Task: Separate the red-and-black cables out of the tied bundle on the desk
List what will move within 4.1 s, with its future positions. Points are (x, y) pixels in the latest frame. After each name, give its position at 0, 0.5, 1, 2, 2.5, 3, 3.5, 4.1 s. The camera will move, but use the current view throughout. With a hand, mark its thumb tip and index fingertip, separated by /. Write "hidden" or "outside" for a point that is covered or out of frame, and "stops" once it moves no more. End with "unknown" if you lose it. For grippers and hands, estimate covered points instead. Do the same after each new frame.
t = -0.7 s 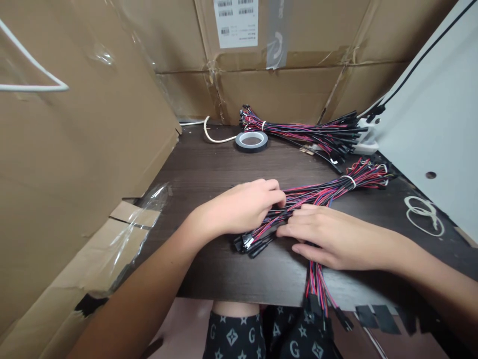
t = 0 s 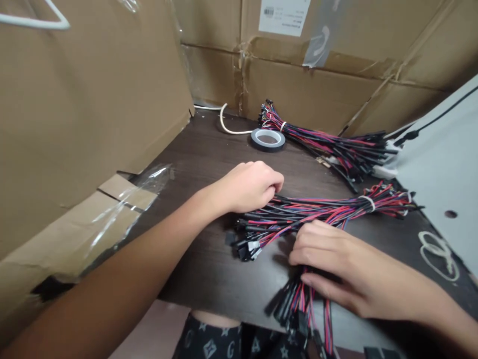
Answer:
tied bundle of red-and-black cables: (321, 213) (304, 214) (309, 212) (310, 212) (313, 211) (313, 211) (310, 212) (316, 211)
right hand: (300, 275)/(284, 267) (296, 269)/(287, 278) (296, 277)/(283, 280) (285, 279)/(268, 273) (285, 284)/(266, 267) (285, 281)/(269, 247) (279, 266)/(265, 253) (270, 264)/(272, 266)

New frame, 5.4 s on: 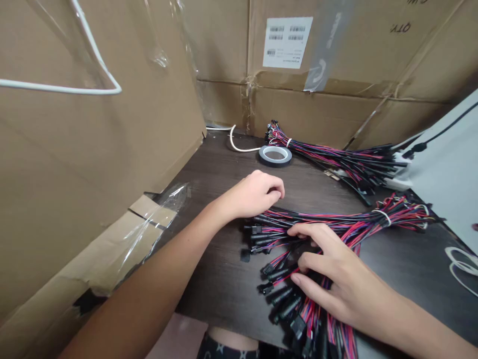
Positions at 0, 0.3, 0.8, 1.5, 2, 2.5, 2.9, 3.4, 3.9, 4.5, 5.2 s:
tied bundle of red-and-black cables: (338, 227) (337, 230) (337, 227) (336, 227) (347, 229) (343, 247) stops
left hand: (273, 192)/(282, 201) (273, 194)/(280, 202) (275, 200)/(280, 208) (281, 205)/(284, 214) (299, 235)/(290, 241) (293, 239)/(283, 246) (296, 239)/(289, 247) (298, 239)/(295, 249) (299, 234)/(291, 243) (299, 227)/(292, 239) (297, 241)/(295, 246)
right hand: (298, 268)/(304, 277) (298, 266)/(287, 248) (305, 255)/(302, 260) (302, 249)/(294, 248) (307, 242)/(302, 247) (307, 242)/(305, 245) (307, 240)/(312, 250) (307, 242)/(322, 253) (311, 237)/(318, 252) (310, 236)/(310, 241) (310, 238)/(313, 249)

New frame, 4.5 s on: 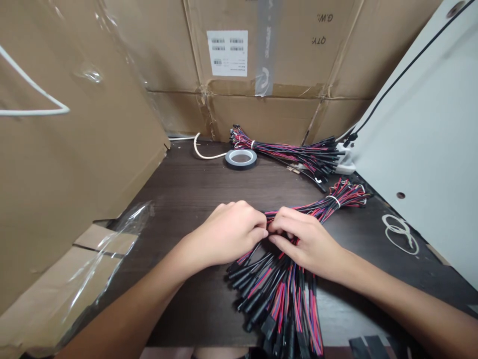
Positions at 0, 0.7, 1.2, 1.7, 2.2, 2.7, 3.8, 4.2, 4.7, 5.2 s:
tied bundle of red-and-black cables: (299, 241) (297, 242) (297, 242) (297, 242) (296, 240) (297, 242) (296, 242) (291, 245) stops
left hand: (261, 229)/(256, 241) (258, 243)/(258, 248) (254, 244)/(257, 250) (257, 241)/(254, 250) (257, 242)/(253, 250) (256, 243)/(255, 250) (255, 239)/(255, 249) (248, 225)/(250, 233) (228, 231)/(248, 233) (230, 233)/(252, 232)
right hand: (272, 235)/(272, 239) (271, 236)/(275, 247) (269, 239)/(270, 245) (268, 241)/(271, 249) (270, 240)/(271, 251) (272, 240)/(272, 251) (270, 242)/(271, 252) (278, 238)/(266, 245) (278, 231)/(272, 236) (286, 221)/(275, 228)

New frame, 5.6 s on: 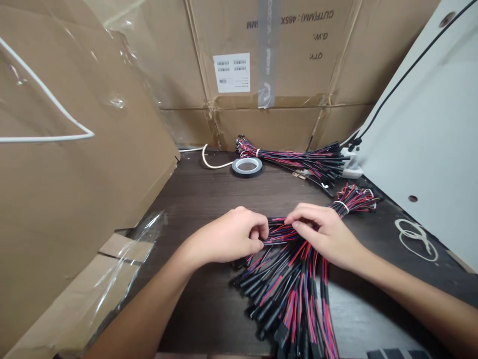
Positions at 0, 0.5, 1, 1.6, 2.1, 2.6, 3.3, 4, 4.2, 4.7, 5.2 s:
left hand: (254, 242)/(265, 245) (252, 237)/(259, 246) (262, 244)/(266, 248) (265, 246)/(267, 257) (267, 241)/(266, 246) (265, 246)/(265, 254) (266, 253)/(267, 259) (269, 250)/(269, 260) (273, 253)/(274, 263) (271, 236)/(266, 242) (266, 230)/(263, 236)
right hand: (294, 219)/(286, 227) (285, 238)/(276, 242) (282, 244)/(275, 247) (285, 242)/(285, 251) (282, 239)/(279, 246) (283, 244)/(280, 251) (285, 249)/(285, 261) (283, 249)/(283, 261) (288, 251)/(290, 266) (289, 236)/(279, 241) (292, 230)/(288, 239)

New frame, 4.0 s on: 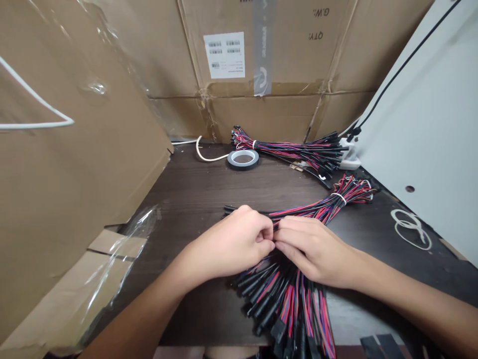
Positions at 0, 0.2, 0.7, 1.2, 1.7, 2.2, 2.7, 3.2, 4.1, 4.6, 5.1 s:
left hand: (264, 244)/(264, 254) (268, 247)/(269, 258) (267, 230)/(261, 236) (262, 224)/(259, 230) (265, 222)/(261, 229) (265, 221)/(263, 228) (260, 217)/(273, 220) (255, 226)/(267, 241) (267, 237)/(268, 242) (267, 229)/(263, 241) (266, 229)/(270, 239)
right hand: (279, 243)/(279, 255) (284, 245)/(285, 260) (284, 229)/(274, 235) (288, 223)/(284, 233) (278, 240)/(273, 243) (279, 232)/(275, 238) (281, 232)/(274, 237) (283, 233)/(274, 239) (281, 232)/(278, 240) (292, 229)/(279, 235) (292, 230)/(282, 239)

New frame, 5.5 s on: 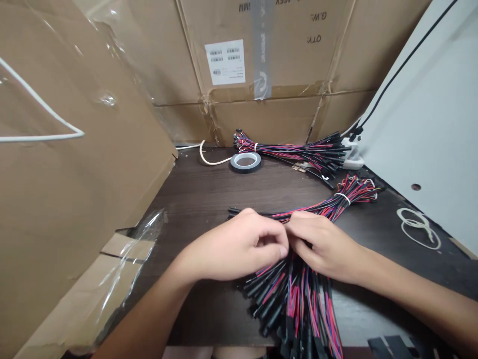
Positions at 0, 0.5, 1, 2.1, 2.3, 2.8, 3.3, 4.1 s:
left hand: (282, 249)/(282, 262) (261, 221)/(260, 233) (263, 215)/(254, 232) (254, 231)/(255, 242) (259, 234)/(261, 242) (263, 235)/(266, 240) (274, 236)/(270, 245) (272, 225)/(271, 230)
right hand: (290, 234)/(289, 249) (300, 250)/(288, 260) (287, 245)/(281, 252) (286, 230)/(275, 232) (284, 230)/(277, 233) (282, 234)/(279, 240) (282, 234)/(282, 241) (286, 226)/(280, 229)

